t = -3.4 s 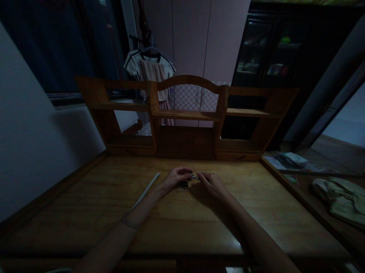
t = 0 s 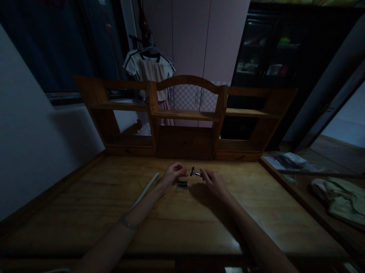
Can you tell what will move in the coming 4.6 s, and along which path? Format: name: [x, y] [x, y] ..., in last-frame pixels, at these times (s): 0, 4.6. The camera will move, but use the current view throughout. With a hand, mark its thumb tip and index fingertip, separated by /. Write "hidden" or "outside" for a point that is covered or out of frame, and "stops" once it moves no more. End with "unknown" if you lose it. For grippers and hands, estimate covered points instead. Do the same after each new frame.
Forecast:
black and silver razor handle: [201, 175] [287, 197]
white toothbrush: [144, 192] [262, 210]
razor blade cartridge: [192, 171] [277, 188]
left hand: [186, 169]/[184, 169] [259, 197]/[260, 190]
right hand: [203, 171]/[201, 178] [288, 195]/[286, 193]

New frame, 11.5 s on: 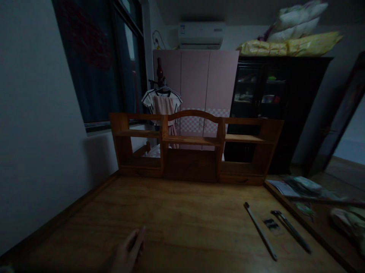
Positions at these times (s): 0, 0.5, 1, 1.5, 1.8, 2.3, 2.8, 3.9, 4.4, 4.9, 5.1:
black and silver razor handle: [292, 231] [292, 231] [292, 231] [292, 231] [291, 228] [305, 241] [216, 223] [200, 183] [198, 186] [201, 183] [201, 184]
white toothbrush: [260, 231] [260, 231] [260, 231] [260, 231] [260, 231] [254, 226] [195, 215] [173, 217] stops
clear razor cartridge case: [273, 226] [273, 226] [273, 226] [273, 226] [273, 226] [270, 222] [202, 212] [187, 214] stops
razor blade cartridge: [275, 212] [275, 212] [275, 212] [275, 212] [277, 214] [276, 220] [204, 209] [193, 177] [192, 182] [193, 184] [194, 186]
left hand: [145, 232]/[145, 241] [144, 232]/[144, 240] [145, 233]/[145, 243] [175, 232]/[176, 240] [268, 249]/[267, 241] [260, 233]/[262, 229] [197, 220]/[202, 214] [187, 184]/[187, 188] [191, 186]/[193, 189] [193, 189]/[195, 191] [194, 191]/[196, 192]

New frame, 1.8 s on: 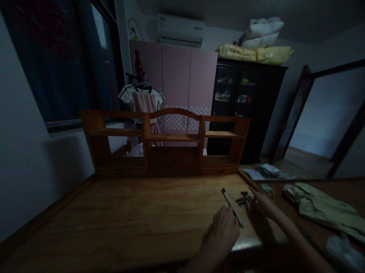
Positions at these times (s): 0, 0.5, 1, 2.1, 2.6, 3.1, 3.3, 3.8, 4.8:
black and silver razor handle: [251, 199] [257, 206] [196, 205] [183, 175] [180, 178] [183, 175] [183, 175] [183, 180] [184, 183]
white toothbrush: [232, 207] [228, 205] [180, 204] [159, 209] stops
clear razor cartridge case: [241, 202] [239, 200] [186, 201] [172, 205] stops
razor blade cartridge: [244, 193] [242, 196] [186, 196] [177, 171] [175, 177] [177, 179] [178, 181] [177, 183] [177, 186]
left hand: [236, 218]/[236, 213] [232, 209]/[234, 206] [181, 208]/[186, 203] [171, 178]/[172, 182] [175, 179]/[177, 182] [177, 182]/[179, 184] [178, 183]/[180, 184] stops
right hand: [255, 201]/[249, 189] [250, 207]/[244, 201] [197, 208]/[190, 202] [189, 186]/[184, 180] [185, 194]/[182, 190] [188, 190]/[185, 186] [186, 186]/[186, 187] [185, 187]/[185, 189] [183, 188]/[185, 191]

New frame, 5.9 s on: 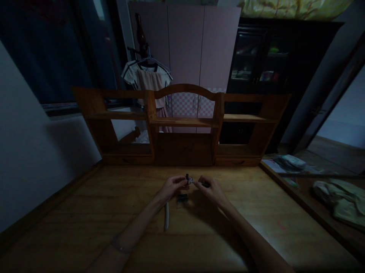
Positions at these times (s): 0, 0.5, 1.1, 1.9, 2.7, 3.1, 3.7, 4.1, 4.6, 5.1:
black and silver razor handle: [201, 183] [214, 176] [214, 177] [211, 176] [211, 176] [208, 174] [209, 177] [209, 180] stops
white toothbrush: [167, 208] [167, 208] [167, 208] [167, 208] [162, 191] [173, 166] [180, 170] [184, 174] [183, 176] [179, 176]
razor blade cartridge: [187, 179] [183, 198] [186, 196] [186, 195] [182, 194] stops
left hand: [187, 181]/[190, 179] [182, 197]/[182, 198] [184, 194]/[186, 196] [185, 194]/[187, 192] [166, 194]/[164, 197] [172, 172]/[175, 170] [182, 173]/[183, 172] [186, 178]/[188, 174] [184, 179]/[186, 176] [182, 178]/[182, 175]
right hand: [196, 182]/[199, 188] [213, 168]/[211, 177] [213, 169]/[212, 177] [211, 171]/[209, 178] [209, 174]/[210, 178] [206, 174]/[207, 178] unknown

